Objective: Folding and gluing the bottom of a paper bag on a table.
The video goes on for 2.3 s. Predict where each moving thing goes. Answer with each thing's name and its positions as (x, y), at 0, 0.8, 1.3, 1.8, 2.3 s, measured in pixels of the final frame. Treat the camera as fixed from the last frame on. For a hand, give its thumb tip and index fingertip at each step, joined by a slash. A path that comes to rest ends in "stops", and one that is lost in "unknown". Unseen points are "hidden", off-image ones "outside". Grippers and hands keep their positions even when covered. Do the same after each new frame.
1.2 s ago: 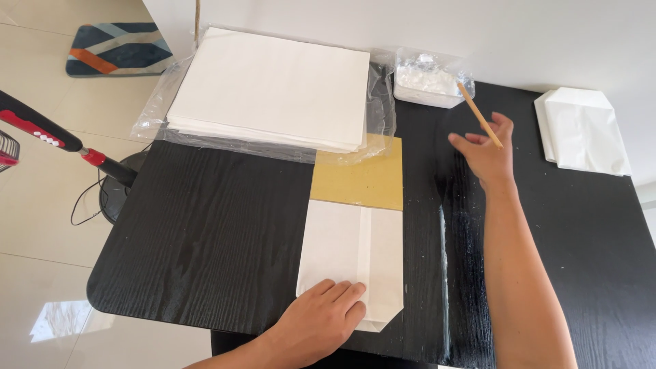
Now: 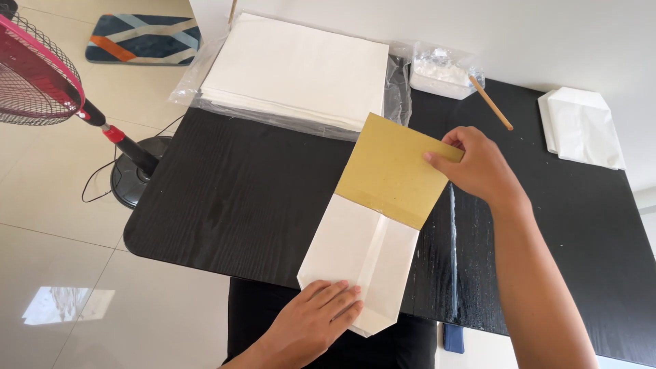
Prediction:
white paper bag: (359, 261) (339, 296) (323, 288) (310, 289) (302, 265)
yellow cardboard template: (398, 170) (356, 244) (377, 237) (390, 249) (426, 217)
left hand: (341, 313)/(360, 304) (333, 315)/(334, 306) (306, 296)/(313, 295) (303, 297)/(288, 320) (254, 290)/(249, 301)
right hand: (428, 155)/(444, 155) (373, 232)/(397, 191) (438, 210)/(464, 233) (463, 220)/(472, 240) (496, 193)/(504, 209)

